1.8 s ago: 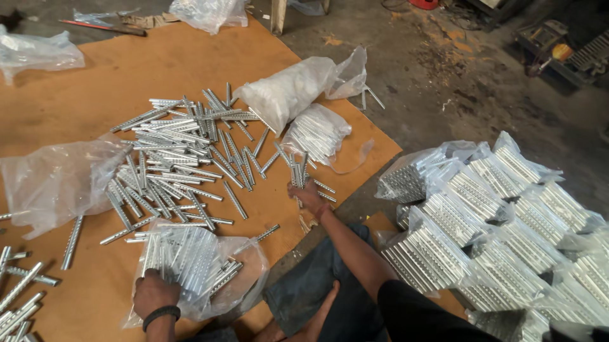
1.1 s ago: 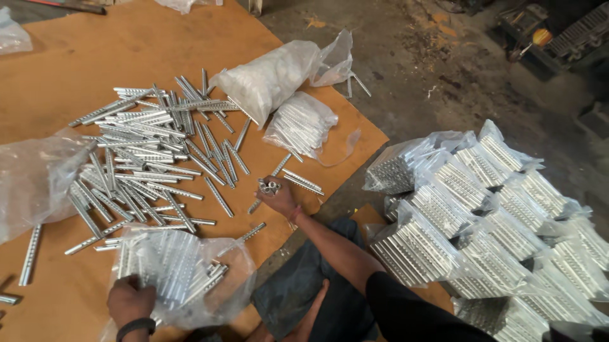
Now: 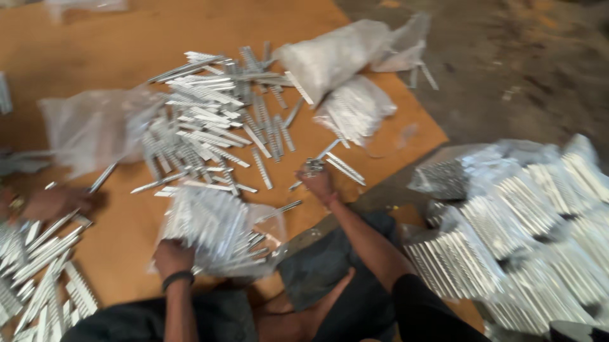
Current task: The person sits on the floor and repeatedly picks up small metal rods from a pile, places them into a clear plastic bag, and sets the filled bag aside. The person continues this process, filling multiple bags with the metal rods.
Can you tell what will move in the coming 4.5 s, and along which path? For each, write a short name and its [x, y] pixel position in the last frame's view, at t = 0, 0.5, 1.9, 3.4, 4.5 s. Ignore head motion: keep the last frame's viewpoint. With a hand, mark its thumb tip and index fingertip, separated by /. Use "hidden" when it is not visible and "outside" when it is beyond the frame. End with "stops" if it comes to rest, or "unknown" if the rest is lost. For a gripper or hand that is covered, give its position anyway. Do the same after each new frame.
clear plastic bag of metal rods: [217, 231] [213, 231] [179, 253] [143, 251] [190, 233]
bunch of silver metal rods: [312, 166] [304, 169] [276, 234] hidden hidden
bunch of silver metal rods: [344, 168] [344, 168] [344, 168] [344, 168] [318, 160]
left hand: [189, 248]/[178, 242] [179, 251]/[176, 232] [239, 256]/[224, 236] [206, 267]/[193, 253] [224, 249]/[223, 232]
right hand: [295, 174]/[302, 176] [285, 176]/[294, 177] [268, 249]/[272, 242] [204, 264]/[200, 260] [323, 168]/[322, 159]

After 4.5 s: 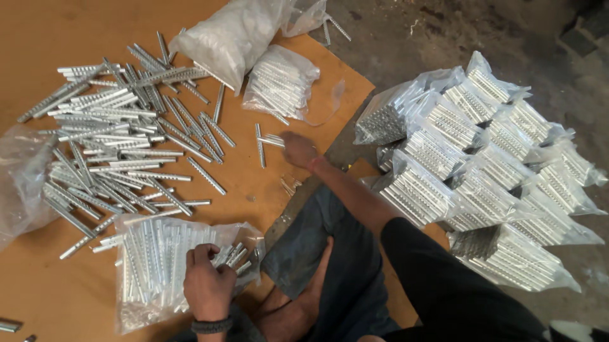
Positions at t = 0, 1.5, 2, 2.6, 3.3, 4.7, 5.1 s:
clear plastic bag of metal rods: [179, 266] [191, 273] [186, 276] [159, 295] [148, 290] [155, 290] [154, 276]
bunch of silver metal rods: [275, 141] [259, 166] [258, 166] [241, 248] [222, 227] hidden hidden
left hand: [221, 266]/[214, 249] [238, 268]/[230, 255] [228, 267]/[224, 254] [226, 278]/[218, 266] [221, 291]/[211, 273] [223, 275]/[211, 267] [226, 262]/[216, 254]
right hand: [287, 146]/[282, 138] [250, 177]/[253, 175] [249, 178]/[253, 176] [217, 255]/[217, 256] [200, 265]/[192, 256] [230, 245]/[220, 251] [230, 241]/[226, 243]

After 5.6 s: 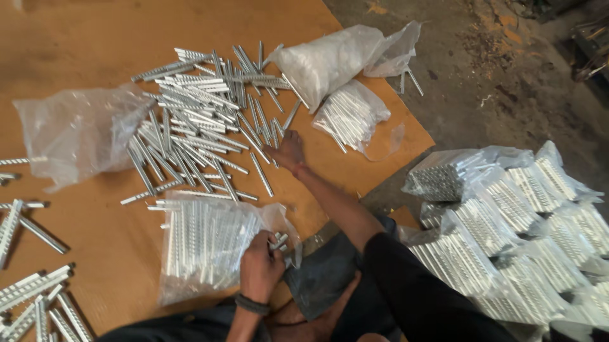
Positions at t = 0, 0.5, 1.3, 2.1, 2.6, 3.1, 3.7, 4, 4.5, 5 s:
clear plastic bag of metal rods: [217, 245] [220, 224] [222, 273] [237, 270] [221, 273] [223, 275] [224, 276] [216, 283] [203, 290] [205, 284]
bunch of silver metal rods: [276, 135] [262, 115] [314, 160] [306, 185] [312, 217] [323, 232] [327, 235] [304, 251] [276, 235] hidden
left hand: [274, 249]/[272, 239] [273, 232]/[271, 222] [281, 269]/[279, 262] [289, 269]/[287, 260] [277, 270]/[275, 263] [277, 272]/[275, 267] [279, 272]/[277, 267] [269, 274]/[269, 268] [271, 286]/[269, 280] [267, 277]/[265, 271]
right hand: [265, 147]/[283, 134] [255, 121]/[269, 103] [305, 176]/[311, 163] [302, 198]/[311, 194] [303, 231]/[311, 228] [306, 242]/[318, 242] [312, 243]/[322, 244] [300, 276]/[299, 274] [249, 256]/[244, 258] [211, 238]/[204, 241]

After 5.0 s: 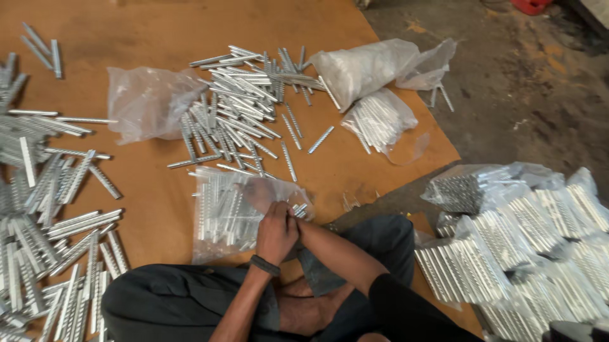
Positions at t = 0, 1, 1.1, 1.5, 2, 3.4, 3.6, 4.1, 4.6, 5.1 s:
clear plastic bag of metal rods: [240, 211] [251, 207] [253, 204] [260, 214] [261, 210] [286, 213] [286, 214] [286, 215] [286, 213] [294, 218]
left hand: [289, 217]/[289, 211] [223, 193]/[225, 191] [207, 195]/[210, 195] [219, 213]/[230, 211] [238, 219]/[201, 195] [240, 217]/[237, 210] [238, 217]/[236, 211] [231, 203]/[247, 200] [241, 206]/[255, 201] [262, 180]/[249, 169]
right hand: [243, 193]/[237, 195] [276, 172]/[276, 163] [299, 177]/[295, 168] [305, 176]/[300, 169] [294, 169]/[294, 152] [292, 170]/[269, 175] [307, 185]/[287, 185] [313, 187]/[294, 188] [319, 190]/[300, 188] [319, 200]/[309, 200]

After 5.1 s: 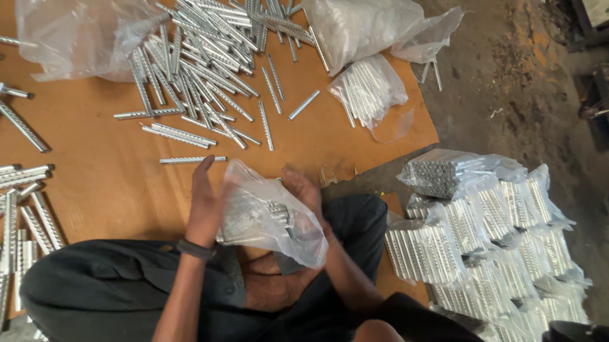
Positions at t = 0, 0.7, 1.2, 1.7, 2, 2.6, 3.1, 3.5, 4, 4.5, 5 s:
clear plastic bag of metal rods: [266, 214] [247, 187] [261, 222] [276, 228] [275, 231] [262, 245] [242, 271] [238, 256] [251, 243] [237, 227] [252, 244]
bunch of silver metal rods: hidden [209, 70] [304, 104] [331, 141] [327, 144] [345, 255] [242, 254] hidden hidden hidden hidden
bunch of silver metal rods: hidden hidden [237, 116] [237, 116] [237, 116] [237, 116] [237, 116] [237, 116] [237, 116] [240, 113] [282, 112]
left hand: [231, 176]/[215, 155] [220, 168]/[223, 133] [235, 187]/[231, 159] [246, 190]/[244, 169] [246, 191]/[244, 171] [228, 261]/[239, 241] [209, 294]/[225, 250] [214, 278]/[221, 227] [224, 270]/[228, 214] [214, 253]/[229, 204] [229, 264]/[244, 218]
right hand: [295, 189]/[283, 188] [211, 88]/[208, 58] [295, 114]/[302, 98] [313, 139]/[319, 142] [311, 142]/[316, 146] [312, 283]/[327, 265] [234, 242]/[240, 229] [248, 248]/[236, 224] [294, 140]/[304, 135] [244, 130]/[241, 105] [272, 131]/[272, 127]

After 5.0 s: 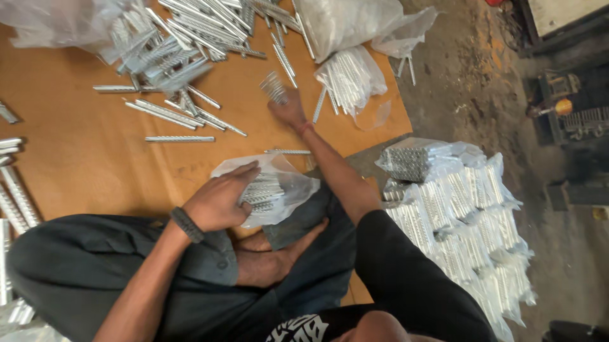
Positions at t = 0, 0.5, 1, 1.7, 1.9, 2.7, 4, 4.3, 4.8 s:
clear plastic bag of metal rods: [263, 190] [278, 182] [279, 180] [264, 202] [265, 202] [265, 184] [272, 202] [268, 207] [273, 202]
bunch of silver metal rods: [274, 88] [292, 116] [304, 132] [248, 190] [245, 190] hidden hidden hidden hidden
bunch of silver metal rods: hidden [281, 105] [281, 105] [281, 105] [281, 105] [270, 99] [272, 157] [275, 155] [239, 153]
left hand: [243, 207]/[255, 168] [258, 197]/[273, 161] [253, 192]/[268, 155] [243, 209]/[248, 165] [243, 213]/[248, 169] [245, 191]/[250, 152] [249, 207]/[257, 167] stops
right hand: [271, 101]/[271, 97] [283, 115]/[287, 112] [295, 118]/[304, 120] [264, 209]/[252, 192] [262, 205]/[260, 188] [266, 115]/[280, 101] [289, 171]/[284, 146] [286, 162]/[284, 154] [246, 159]/[241, 151]

